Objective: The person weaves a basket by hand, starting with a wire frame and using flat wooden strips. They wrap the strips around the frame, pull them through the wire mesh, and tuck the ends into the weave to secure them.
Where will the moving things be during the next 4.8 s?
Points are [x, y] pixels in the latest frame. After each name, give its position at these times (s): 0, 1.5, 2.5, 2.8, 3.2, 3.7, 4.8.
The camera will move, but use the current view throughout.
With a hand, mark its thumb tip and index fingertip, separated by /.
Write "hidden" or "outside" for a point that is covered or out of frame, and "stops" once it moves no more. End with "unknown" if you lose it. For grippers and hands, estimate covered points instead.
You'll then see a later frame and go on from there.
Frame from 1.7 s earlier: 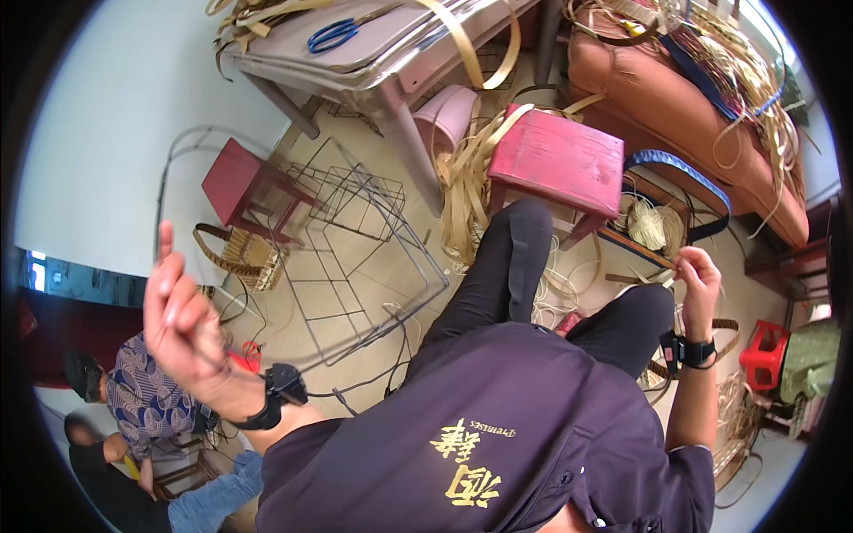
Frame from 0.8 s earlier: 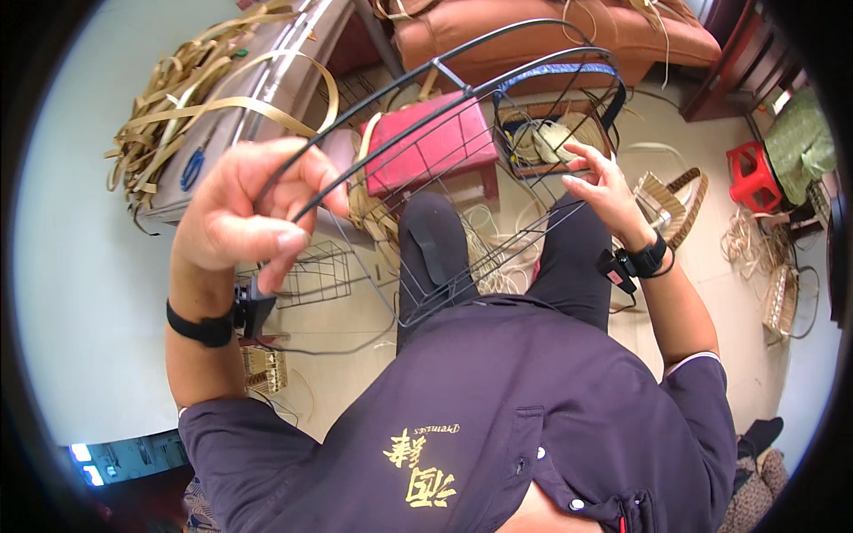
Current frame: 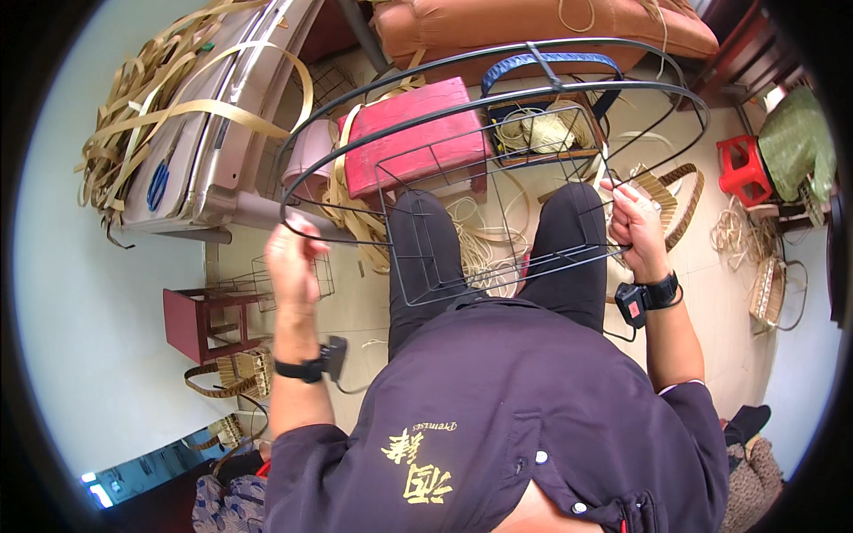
black wire basket frame with handle: [493, 200] [512, 180] [496, 224] [493, 214] [480, 215] [479, 197] [463, 199]
left hand: [296, 219]/[305, 226] [424, 210]/[415, 211] [400, 211]/[403, 202] [406, 215]/[399, 199] [402, 212]/[392, 203] [389, 210]/[389, 205] [382, 219]/[381, 206]
right hand: [616, 191]/[602, 183] [626, 187]/[613, 175] [604, 191]/[593, 182] [602, 191]/[591, 183] [602, 188]/[590, 179] [589, 190]/[577, 181] [583, 194]/[573, 184]

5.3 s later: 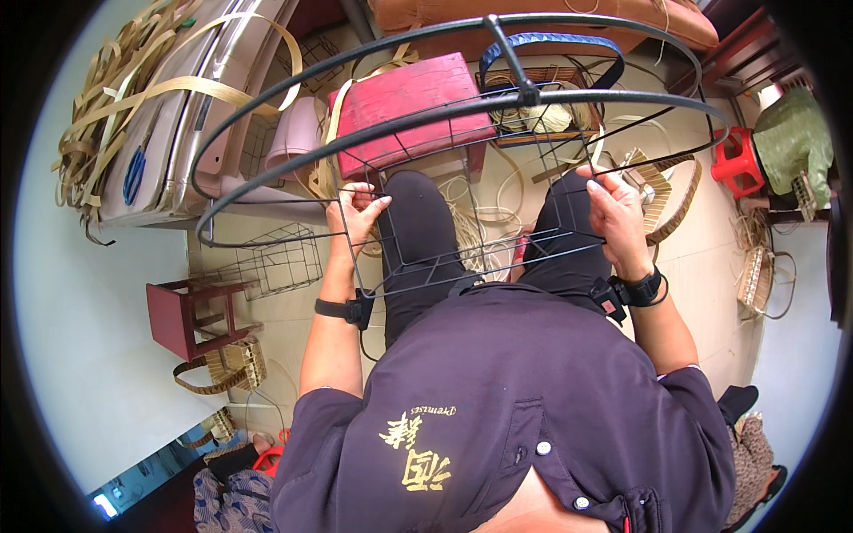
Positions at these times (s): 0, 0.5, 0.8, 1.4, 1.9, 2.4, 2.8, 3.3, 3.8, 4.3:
black wire basket frame with handle: [467, 187] [472, 189] [471, 181] [467, 186] [464, 194] [459, 199] [461, 197] [460, 200] [453, 189] [453, 176]
left hand: [386, 200]/[369, 187] [376, 184]/[371, 187] [377, 193]/[359, 186] [363, 212]/[376, 211] [374, 215]/[366, 208] [387, 226]/[377, 234] [372, 221]/[363, 217] [358, 220]/[363, 210] [353, 227]/[348, 228] [421, 274]/[422, 268]

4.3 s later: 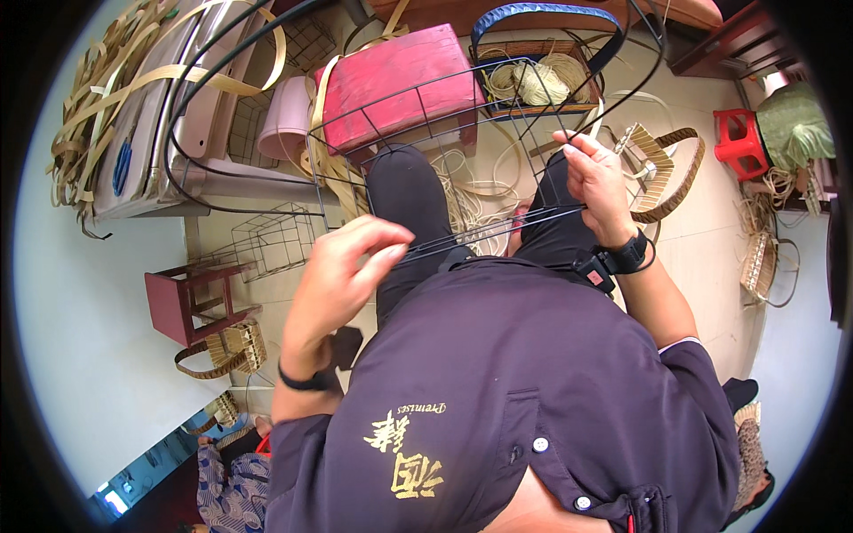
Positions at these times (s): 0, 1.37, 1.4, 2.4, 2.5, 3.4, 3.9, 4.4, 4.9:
black wire basket frame with handle: [440, 147] [436, 125] [441, 124] [436, 131] [437, 128] [442, 121] [442, 130] [443, 133] [441, 143]
left hand: [401, 249]/[403, 242] [450, 245]/[442, 240] [450, 243]/[441, 239] [449, 242]/[445, 239] [448, 244]/[444, 240] [450, 239]/[447, 239] [451, 241]/[451, 239] [463, 225]/[464, 239] [461, 251]/[462, 241]
right hand: [567, 149]/[555, 136] [544, 147]/[532, 140] [545, 147]/[532, 140] [541, 148]/[532, 137] [541, 144]/[532, 133] [543, 145]/[533, 137] [543, 145]/[536, 136] [551, 148]/[544, 136] [552, 143]/[543, 132]

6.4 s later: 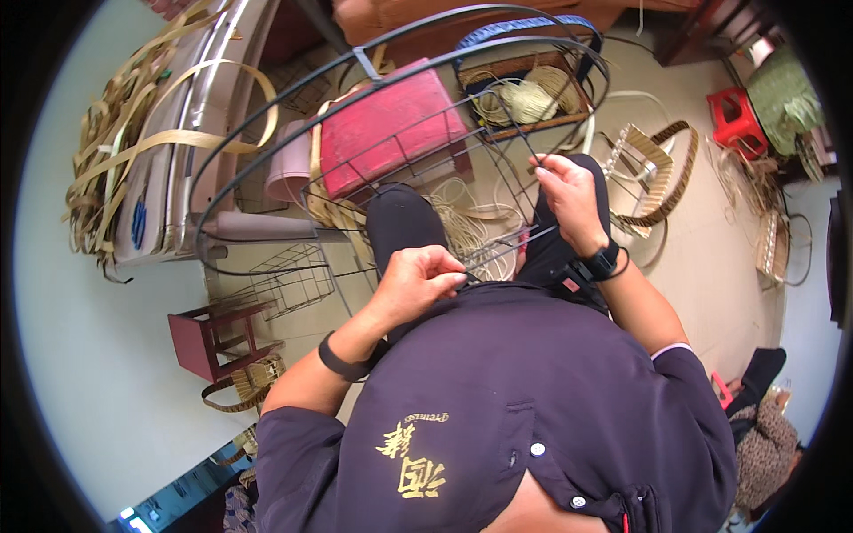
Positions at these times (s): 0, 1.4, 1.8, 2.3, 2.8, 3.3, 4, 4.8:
black wire basket frame with handle: [420, 187] [570, 141] [633, 112] [644, 124] [610, 141] [593, 95] [523, 124] [490, 186]
left hand: [459, 273]/[459, 272] [328, 174]/[326, 173] [332, 142]/[331, 146] [316, 98]/[313, 95] [402, 35]/[430, 53] [374, 32]/[422, 42] [354, 125]/[363, 80] [385, 147]/[407, 128]
right hand: [537, 168]/[529, 158] [701, 160]/[691, 140] [750, 182]/[743, 162] [748, 187]/[745, 168] [724, 185]/[723, 177] [718, 156]/[711, 150] [680, 131]/[674, 138] [575, 150]/[565, 153]

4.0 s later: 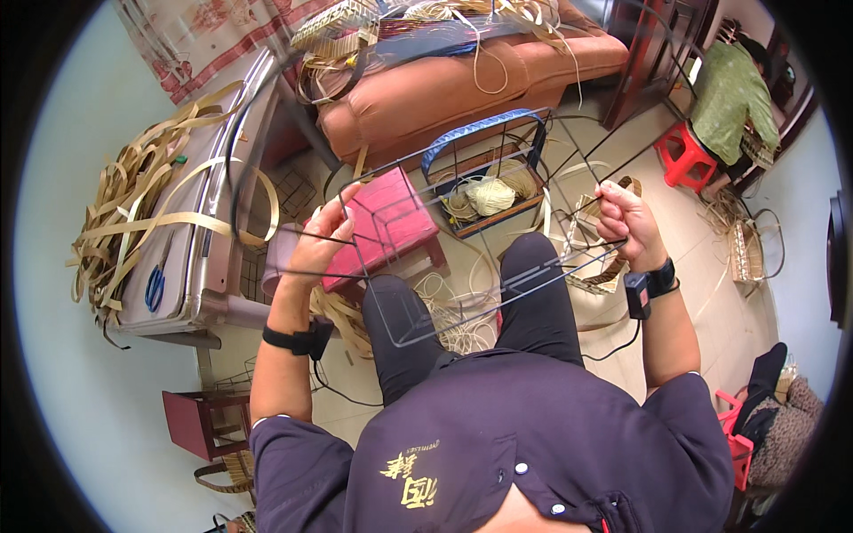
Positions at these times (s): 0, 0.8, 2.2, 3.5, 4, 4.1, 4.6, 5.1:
black wire basket frame with handle: [473, 213] [464, 265] [460, 283] stops
long flat tan strip: [220, 227] [220, 227] [206, 206] [178, 133] [312, 151] [306, 145] [336, 124] [400, 156]
tangled bunch of tan strips: [144, 171] [144, 171] [144, 171] [144, 171] [144, 171] [144, 171] [144, 171] [166, 168]
left hand: [351, 224]/[355, 189] [375, 241]/[390, 227] [127, 231]/[139, 239] [130, 132]/[139, 127] [418, 180]/[431, 191] [401, 214]/[414, 205] [110, 222]/[135, 234] [135, 186]/[152, 216]
right hand: [605, 187]/[600, 194] [529, 229]/[522, 234] [613, 133]/[606, 136] [523, 106]/[510, 106] [333, 169]/[342, 184] [357, 149]/[366, 167] [575, 98]/[582, 117] [670, 161]/[670, 176]

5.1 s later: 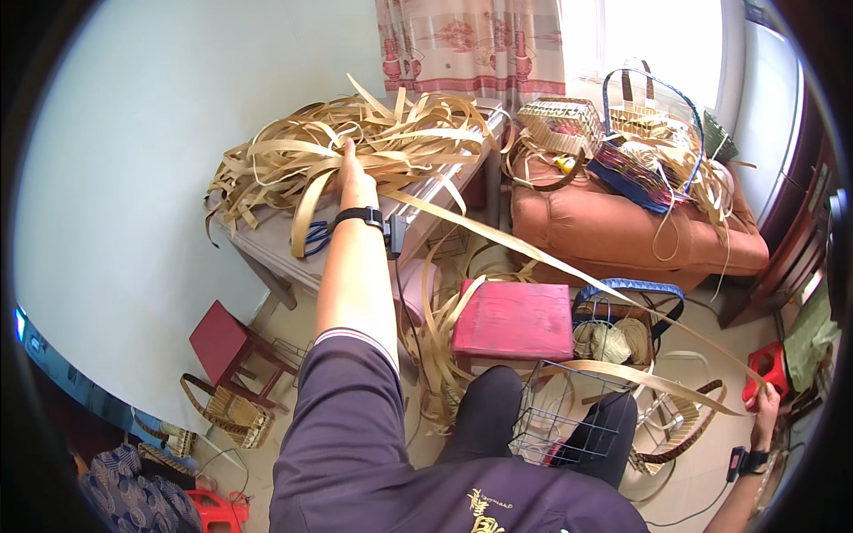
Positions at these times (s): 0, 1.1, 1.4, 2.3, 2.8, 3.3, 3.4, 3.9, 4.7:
long flat tan strip: [573, 273] [596, 373] [617, 368] [594, 382] [599, 376] [632, 312] [629, 256] [649, 231] [716, 285]
tangled bunch of tan strips: [373, 140] [589, 134] [701, 201] [810, 339] [787, 332] [725, 306] [715, 306] [672, 356] [672, 356]
left hand: [352, 136]/[344, 170] [596, 125]/[598, 123] [713, 238]/[711, 223] [515, 311]/[517, 276] [572, 325]/[579, 315] [574, 300]/[578, 301] [566, 232]/[569, 235] [598, 196]/[607, 192] [542, 265]/[540, 264]
right hand: [763, 384]/[757, 396] [708, 332]/[728, 260] [652, 290]/[665, 234] unknown

